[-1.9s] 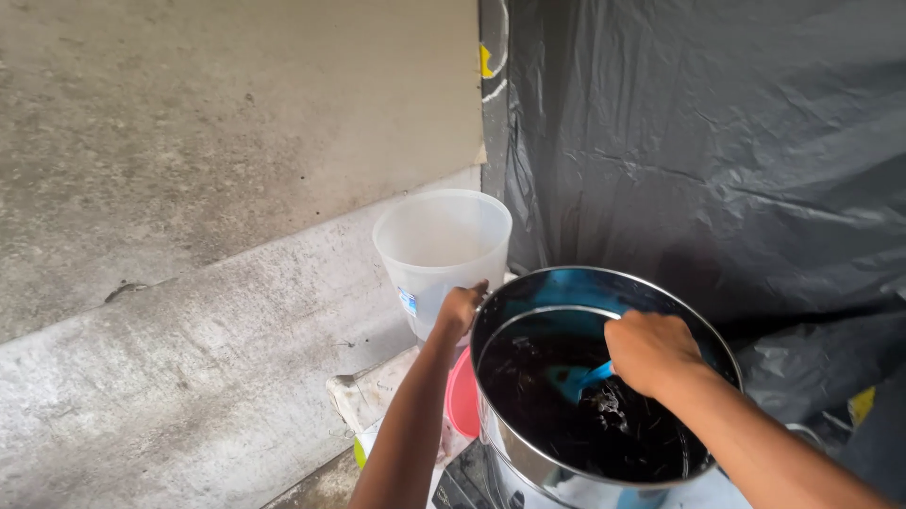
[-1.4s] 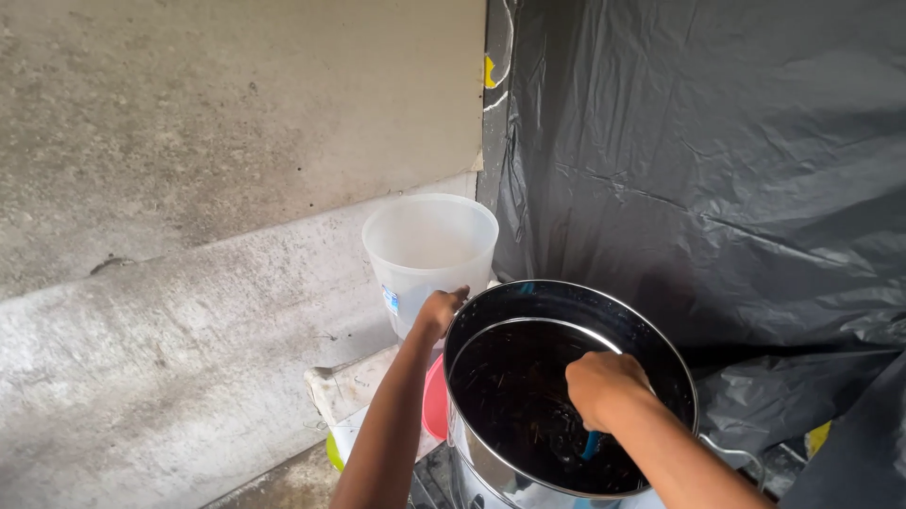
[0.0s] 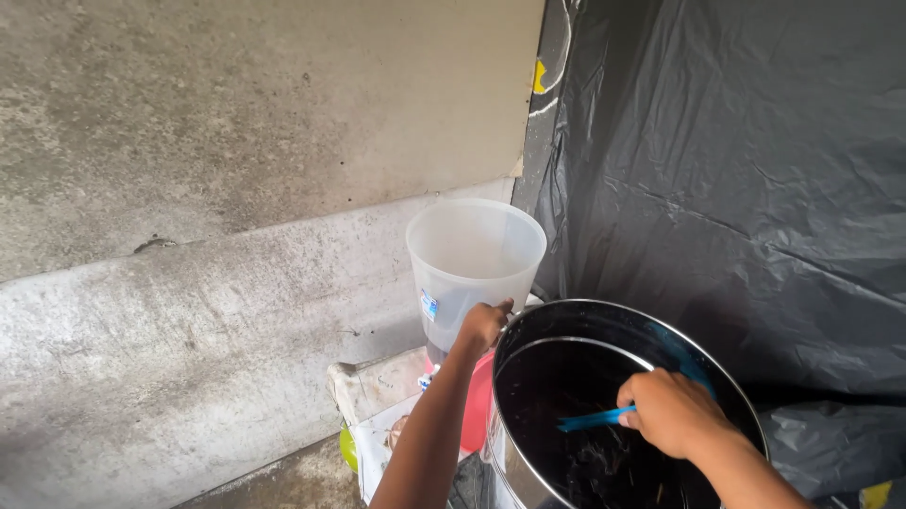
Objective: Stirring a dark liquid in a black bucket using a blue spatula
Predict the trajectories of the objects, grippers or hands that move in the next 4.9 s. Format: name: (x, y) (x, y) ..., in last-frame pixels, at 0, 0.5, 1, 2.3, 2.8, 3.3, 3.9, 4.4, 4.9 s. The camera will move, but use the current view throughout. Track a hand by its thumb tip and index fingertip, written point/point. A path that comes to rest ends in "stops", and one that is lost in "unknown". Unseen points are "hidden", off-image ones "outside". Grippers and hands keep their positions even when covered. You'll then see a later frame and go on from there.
blue plastic spatula: (597, 418) (634, 440) (650, 484) (631, 430) (653, 483) (582, 476) (595, 428) (641, 457) (634, 495)
left hand: (514, 304)/(506, 327) (503, 320)/(512, 304) (509, 317)/(517, 305) (514, 309)/(511, 321) (514, 301)/(500, 329) (509, 305)/(499, 332) stops
right hand: (624, 422)/(624, 420) (695, 420)/(667, 431) (662, 468)/(658, 462) (662, 418)/(677, 417) (687, 457)/(682, 461) (605, 458)/(629, 453) (634, 426)/(644, 431) (689, 435)/(670, 435) (652, 482)/(658, 467)

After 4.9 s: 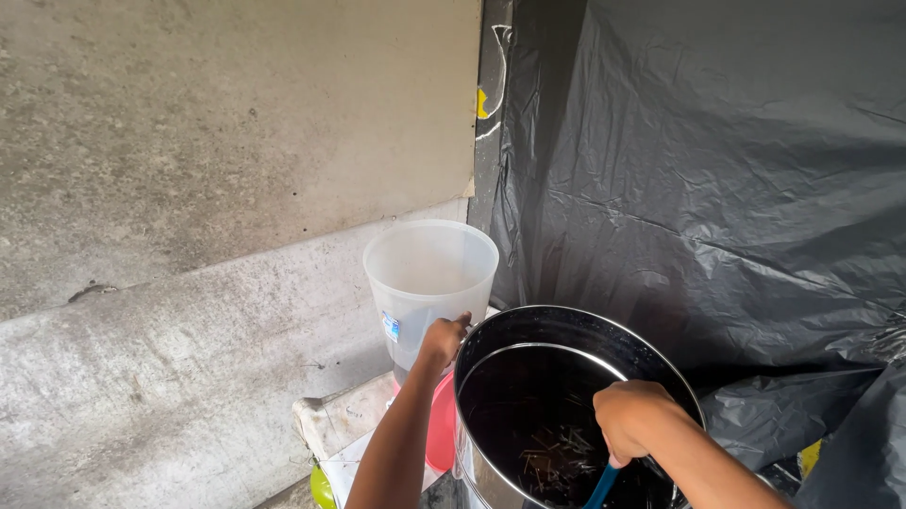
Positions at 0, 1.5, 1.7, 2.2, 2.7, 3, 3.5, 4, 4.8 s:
blue plastic spatula: (604, 484) (608, 441) (606, 459) (562, 473) (547, 435) (562, 421) (601, 442) (600, 487) (544, 454)
right hand: (619, 468)/(623, 453) (661, 418)/(640, 418) (646, 430)/(630, 428) (595, 452)/(579, 453) (571, 432)/(570, 420) (588, 418)/(602, 430) (649, 425)/(636, 429) (611, 455)/(619, 452) (568, 438)/(572, 417)

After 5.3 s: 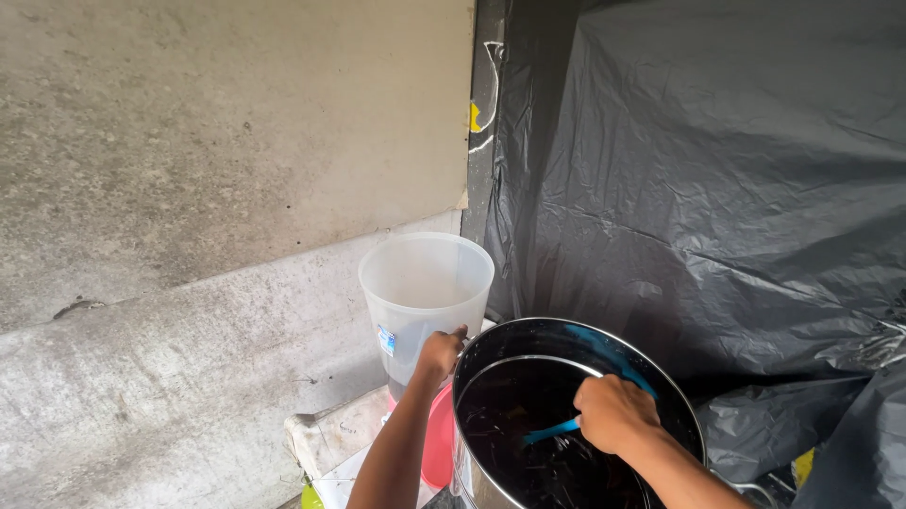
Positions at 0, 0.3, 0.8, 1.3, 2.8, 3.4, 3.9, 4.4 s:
blue plastic spatula: (556, 430) (580, 438) (609, 487) (558, 494) (607, 476) (569, 498) (539, 474) (549, 448)
right hand: (582, 421)/(588, 420) (627, 417)/(612, 424) (634, 447)/(622, 448) (573, 474)/(589, 473) (645, 447)/(628, 447) (579, 483)/(593, 474) (564, 461)/(564, 458) (583, 440)/(581, 451)

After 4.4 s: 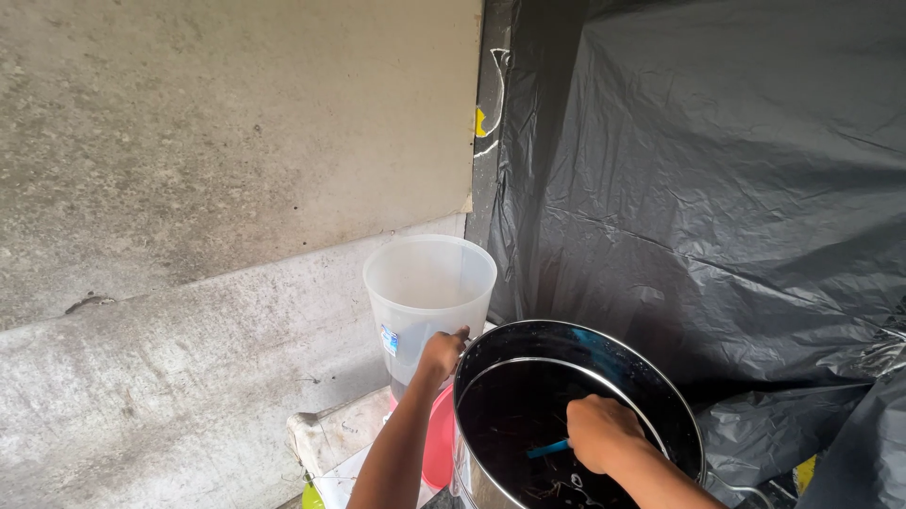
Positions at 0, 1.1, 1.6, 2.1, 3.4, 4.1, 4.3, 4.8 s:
blue plastic spatula: (551, 448) (594, 489) (534, 479) (541, 455) (586, 498) (536, 467) (542, 455) (582, 450)
right hand: (584, 441)/(582, 452) (597, 475)/(608, 466) (555, 465)/(557, 476) (568, 447)/(564, 455) (599, 472)/(598, 478) (565, 457)/(570, 469) (568, 449)/(581, 453) (633, 437)/(612, 442)

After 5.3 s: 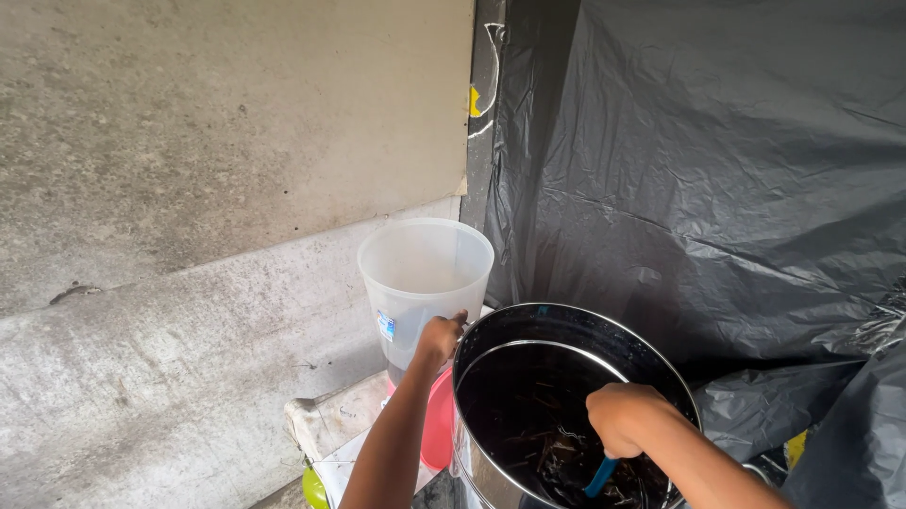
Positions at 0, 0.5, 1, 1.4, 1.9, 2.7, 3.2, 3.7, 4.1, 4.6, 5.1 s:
blue plastic spatula: (603, 474) (549, 472) (542, 435) (582, 427) (613, 456) (545, 438) (577, 413) (609, 448) (592, 476) (550, 460) (544, 426)
right hand: (620, 448)/(619, 440) (569, 452)/(564, 455) (570, 430)/(569, 437) (627, 417)/(615, 422) (632, 427)/(627, 425) (572, 427)/(572, 427) (605, 409)/(610, 413) (651, 424)/(629, 423) (620, 457)/(618, 448) (585, 450)/(569, 438) (594, 411)/(583, 437)

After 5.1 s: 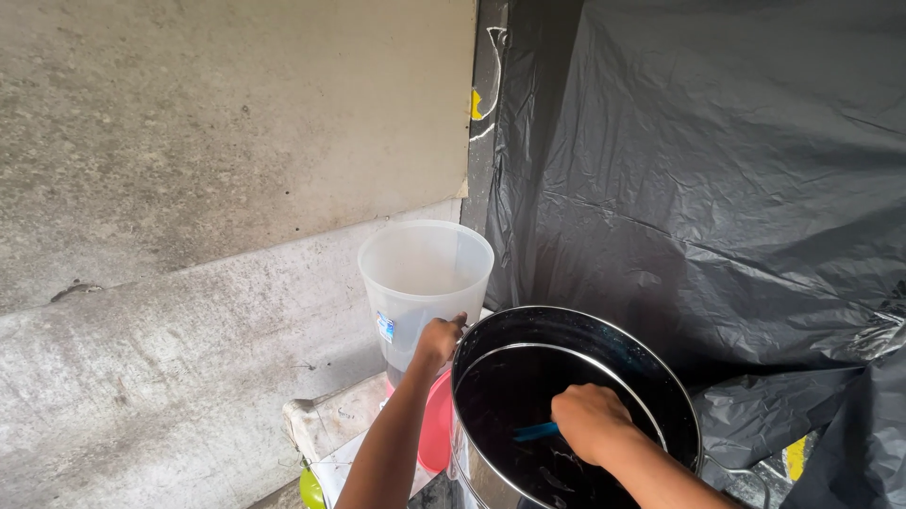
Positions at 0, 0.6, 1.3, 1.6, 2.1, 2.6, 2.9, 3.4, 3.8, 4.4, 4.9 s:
blue plastic spatula: (538, 431) (575, 421) (590, 482) (570, 485) (539, 453) (563, 425) (584, 432) (604, 481) (569, 485) (533, 436) (578, 422)
right hand: (588, 416)/(577, 442) (630, 410)/(613, 420) (607, 469)/(611, 441) (598, 475)/(596, 465) (566, 447)/(564, 445) (586, 425)/(605, 425) (638, 424)/(622, 428) (627, 458)/(626, 444) (589, 472)/(603, 469) (566, 419)/(570, 439) (624, 397)/(607, 413)

